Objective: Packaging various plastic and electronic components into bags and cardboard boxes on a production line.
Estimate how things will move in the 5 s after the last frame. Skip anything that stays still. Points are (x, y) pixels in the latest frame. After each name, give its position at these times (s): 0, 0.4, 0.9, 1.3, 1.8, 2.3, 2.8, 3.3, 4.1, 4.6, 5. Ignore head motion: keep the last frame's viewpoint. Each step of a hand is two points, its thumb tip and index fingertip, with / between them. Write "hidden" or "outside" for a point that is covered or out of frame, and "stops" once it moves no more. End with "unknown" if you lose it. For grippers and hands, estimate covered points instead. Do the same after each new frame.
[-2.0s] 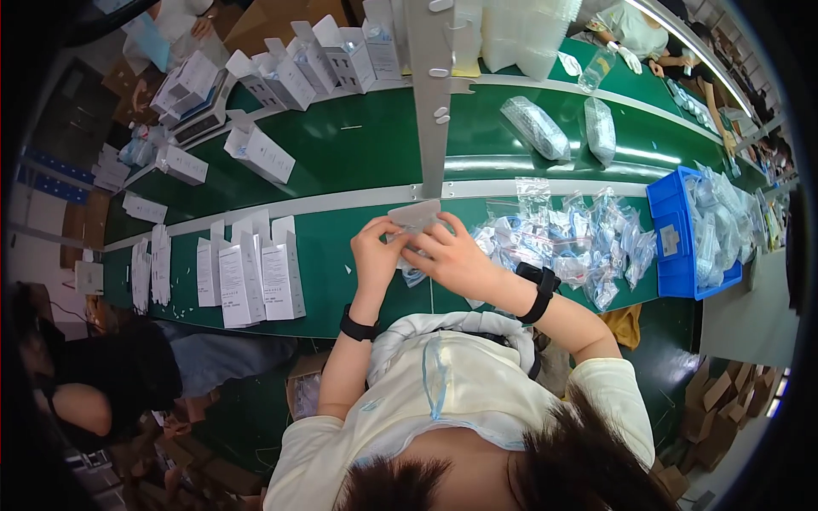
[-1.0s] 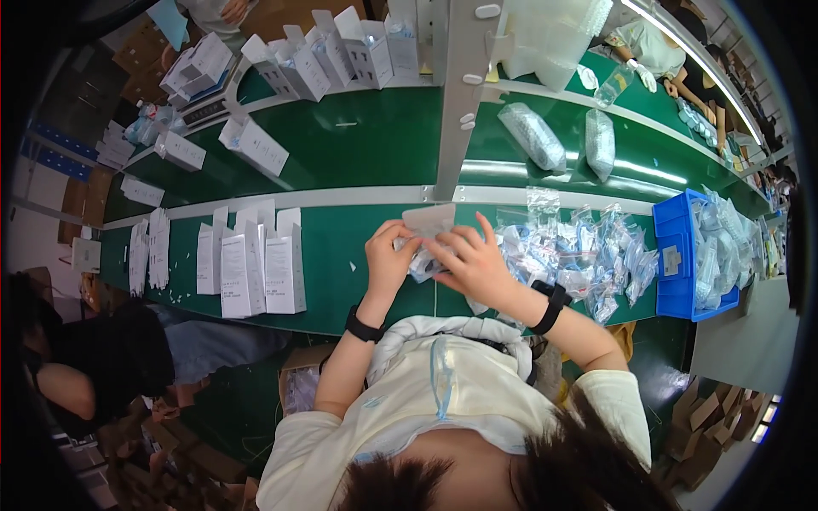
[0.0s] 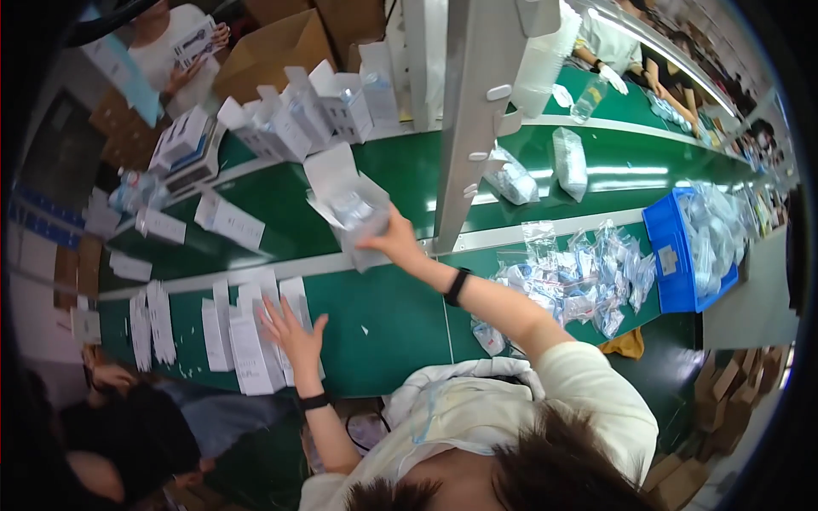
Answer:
white cardboard box: (351, 211) (248, 218) stops
white cardboard box: (298, 317) (349, 312) (393, 326) (465, 271) (456, 271) (458, 290) (448, 310) (438, 313) (398, 288) (338, 198) (338, 198)
white cardboard box: hidden hidden hidden hidden hidden hidden hidden hidden (253, 337) (386, 325) (387, 328)
bubble-wrapped handheld fan: (511, 176) (511, 176) (488, 177) (555, 236) (476, 257) (465, 299) (455, 319) hidden hidden hidden hidden
bubble-wrapped handheld fan: (570, 164) (570, 164) (570, 164) (570, 164) (570, 164) (570, 164) (570, 164) (570, 164) (570, 164) (570, 164) (498, 170)
small clear accessory bag: (351, 208) (340, 178) (340, 178) hidden hidden hidden hidden hidden hidden hidden hidden
small clear accessory bag: hidden hidden hidden hidden hidden (582, 253) (568, 237) (430, 302) (410, 283) hidden hidden
left hand: (313, 320)/(282, 297) (366, 337)/(346, 301) (401, 323)/(369, 290) (464, 308)/(445, 267) (474, 289)/(433, 265) (445, 322)/(420, 301) (438, 328)/(418, 302) (418, 296)/(409, 296) (270, 348)/(230, 319) (401, 354)/(366, 309) (400, 321)/(378, 286)
right hand: (359, 245)/(374, 195) (378, 261)/(380, 220) (484, 183)/(489, 149) (564, 215)/(559, 198) (469, 289)/(474, 257) (585, 251)/(572, 233) (590, 237)/(583, 221) (452, 314)/(436, 309) (414, 307)/(421, 241) (378, 252)/(383, 203) (489, 160)/(509, 151)

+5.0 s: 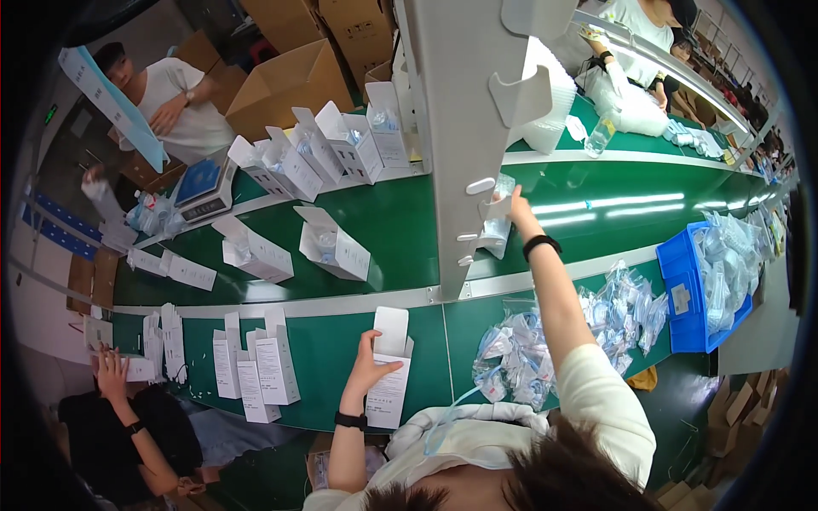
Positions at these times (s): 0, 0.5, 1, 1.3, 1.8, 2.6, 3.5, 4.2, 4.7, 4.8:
white cardboard box: (387, 372) (450, 318) (417, 338) (422, 348) (432, 342) (367, 294) hidden hidden hidden hidden
bubble-wrapped handheld fan: (498, 215) (563, 293) (444, 372) (445, 380) (445, 382) hidden hidden hidden hidden hidden
small clear accessory bag: hidden hidden hidden (527, 306) (491, 329) (355, 290) hidden hidden hidden hidden
left hand: (400, 365)/(380, 331) (463, 348)/(434, 322) (440, 363)/(395, 352) (444, 371)/(400, 364) (430, 350)/(421, 341) (328, 283)/(326, 285) (692, 251)/(698, 230) (711, 261)/(735, 248) (724, 262)/(738, 240) (725, 263)/(740, 243)
right hand: (492, 202)/(513, 190) (578, 273)/(565, 258) (456, 367)/(449, 351) (519, 298)/(520, 284) (499, 328)/(504, 317) (504, 328)/(501, 315) (727, 282)/(749, 262) (723, 285)/(745, 261) (724, 277)/(740, 260) (726, 277)/(741, 261)

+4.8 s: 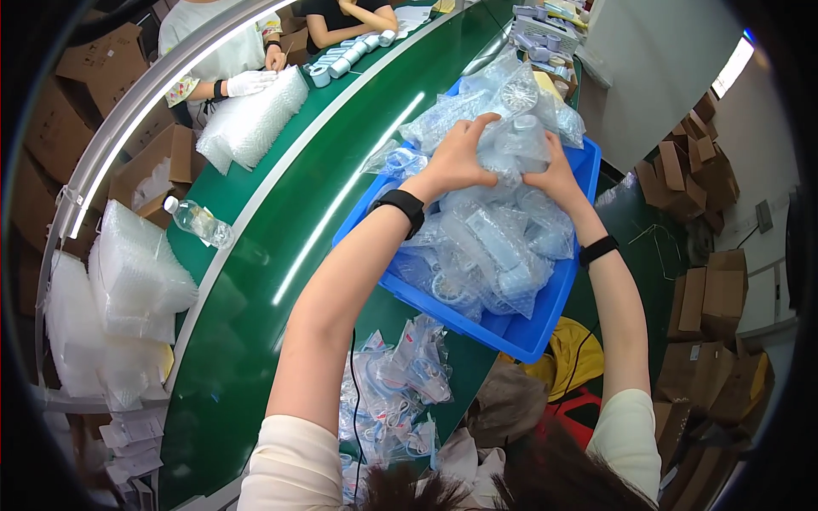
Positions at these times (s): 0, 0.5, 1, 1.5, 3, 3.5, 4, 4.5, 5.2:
bubble-wrapped handheld fan: hidden hidden hidden hidden (370, 195) (301, 304) (244, 449) (252, 507) (252, 507)
bubble-wrapped handheld fan: (516, 146) (580, 145) (534, 171) (533, 232) (436, 368) (424, 385) (346, 416) (349, 451) (349, 451)
light blue handheld fan: hidden hidden hidden hidden hidden hidden (332, 322) (332, 322) (316, 399)
clear bubble wrap bag: hidden hidden hidden hidden (389, 282) (341, 334) (312, 441) (305, 460) (237, 458)
left hand: (490, 181)/(496, 120) (516, 164)/(547, 94) (493, 185)/(503, 121) (505, 242)/(507, 190) (349, 241)/(343, 216) (285, 337)/(296, 315) (290, 453)/(270, 445) (302, 504)/(283, 488) (248, 493)/(223, 481)
right hand: (520, 179)/(529, 130) (556, 179)/(563, 134) (517, 200)/(523, 152) (522, 224)/(521, 191) (428, 390)/(440, 339) (423, 398)/(429, 344) (358, 425)/(355, 383) (336, 383)/(331, 351) (324, 397)/(303, 383)

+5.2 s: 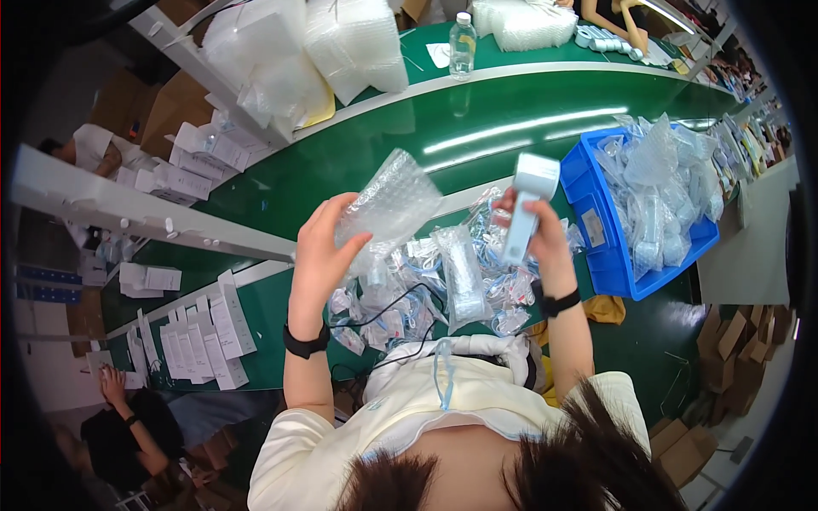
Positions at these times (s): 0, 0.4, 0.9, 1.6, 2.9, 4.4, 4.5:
white cardboard box: (233, 321) (233, 321) (233, 321) (233, 321) (233, 321) (272, 312) (273, 310)
light blue handheld fan: (528, 202) (419, 275) (374, 294) (312, 273) (283, 278) (300, 290) (299, 285)
clear bubble wrap bag: (391, 204) (366, 276) (329, 308) (332, 306) (324, 290) (326, 276) (324, 271)
left hand: (372, 240)/(362, 210) (364, 308)/(315, 254) (322, 329)/(322, 266) (333, 319)/(320, 272) (308, 307)/(285, 261) (288, 328)/(258, 293) (294, 328)/(264, 294)
right hand: (526, 207)/(510, 191) (418, 295)/(399, 252) (371, 310)/(363, 271) (353, 296)/(363, 262) (325, 329)/(323, 261) (323, 277)/(339, 245) (320, 274)/(339, 243)

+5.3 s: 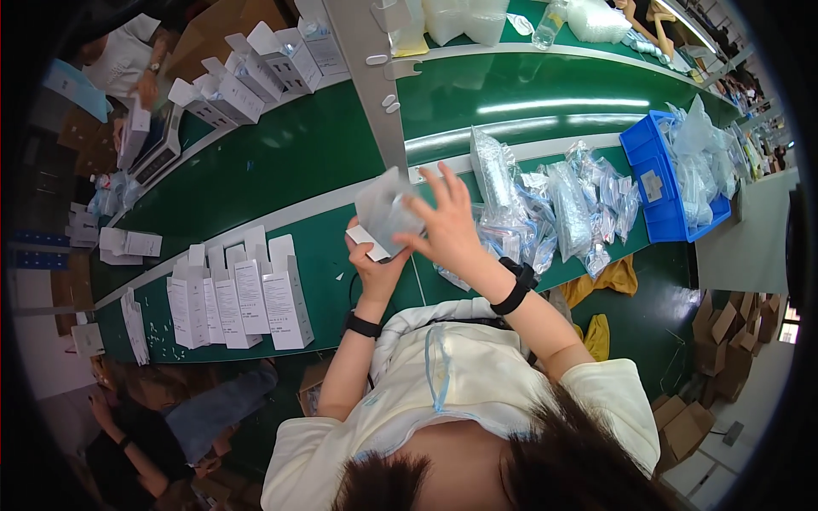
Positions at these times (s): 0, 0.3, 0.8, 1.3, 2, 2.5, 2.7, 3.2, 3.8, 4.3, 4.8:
white cardboard box: (385, 217) (364, 247) (361, 245) (353, 244) (330, 239) (290, 115) (218, 166) stops
white cardboard box: (286, 303) (286, 303) (286, 303) (286, 303) (286, 303) (292, 278) (329, 258) (351, 269) (392, 217) (360, 234) (367, 229)
bubble-wrapped handheld fan: (492, 172) (492, 172) (492, 172) (492, 172) (492, 172) (492, 172) (492, 172) (497, 158) (409, 210) (357, 215) (362, 214)
light blue handheld fan: (395, 217) (374, 246) (382, 242) hidden hidden hidden hidden hidden hidden hidden hidden
clear bubble wrap bag: (395, 212) (374, 246) (382, 242) hidden hidden hidden hidden hidden hidden hidden hidden
small clear accessory bag: hidden (450, 227) (444, 219) (372, 237) (382, 225) hidden hidden hidden hidden hidden hidden
left hand: (416, 247)/(372, 244) (390, 269)/(344, 245) (376, 257)/(363, 245) (361, 239)/(353, 237) (360, 235)/(343, 222) (311, 291)/(296, 262) (348, 278)/(330, 246) (361, 276)/(353, 230) (421, 246)/(375, 212) (396, 256)/(340, 242) (391, 261)/(348, 238)
right hand: (412, 220)/(416, 190) (444, 217)/(446, 193) (455, 232)/(449, 203) (388, 269)/(373, 260) (391, 256)/(386, 206) (312, 152)/(330, 109) (362, 201)/(363, 184) (499, 189)/(513, 159) (460, 217)/(432, 197) (429, 182)/(410, 159) (491, 186)/(490, 168)

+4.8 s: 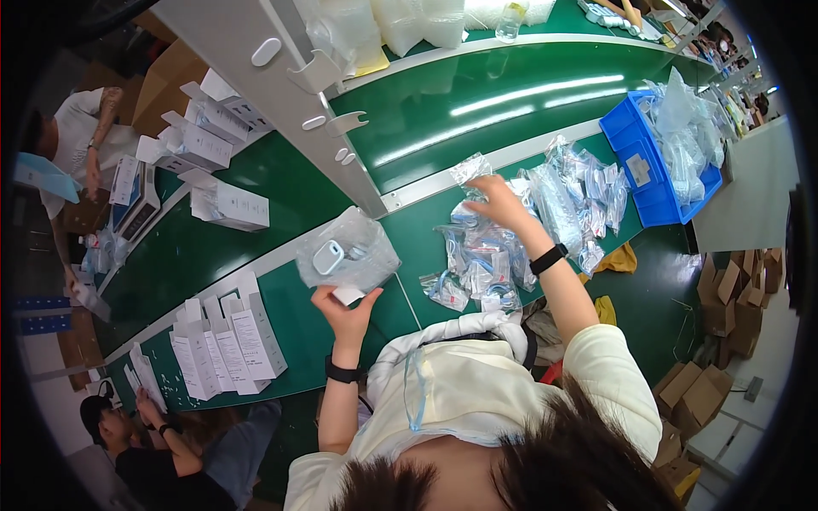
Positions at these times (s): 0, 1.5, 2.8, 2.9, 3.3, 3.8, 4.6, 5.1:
white cardboard box: (353, 266) (350, 250) (278, 157) (286, 158) (267, 183) stops
white cardboard box: (257, 337) (257, 337) (329, 292) (336, 302) (337, 303) (389, 233) (356, 286) (355, 283)
bubble-wrapped handheld fan: (556, 208) (556, 208) (556, 208) (556, 208) (549, 205) (571, 177) (364, 297) (360, 287)
small clear accessory bag: (473, 208) (380, 262) (279, 161) (287, 163) hidden hidden hidden hidden
small clear accessory bag: hidden hidden hidden hidden hidden hidden (515, 191) (501, 177)
left hand: (381, 293)/(336, 277) (354, 253)/(349, 248) (347, 313)/(319, 275) (338, 307)/(304, 273) (348, 308)/(310, 267) (403, 266)/(362, 240) (381, 308)/(331, 288) (358, 294)/(346, 290)
right hand: (474, 200)/(471, 181) (393, 265)/(391, 234) (283, 191)/(301, 146) (296, 196)/(313, 154) (535, 206)/(546, 182) (573, 182)/(600, 147) (513, 187)/(518, 171) (510, 185)/(510, 167)

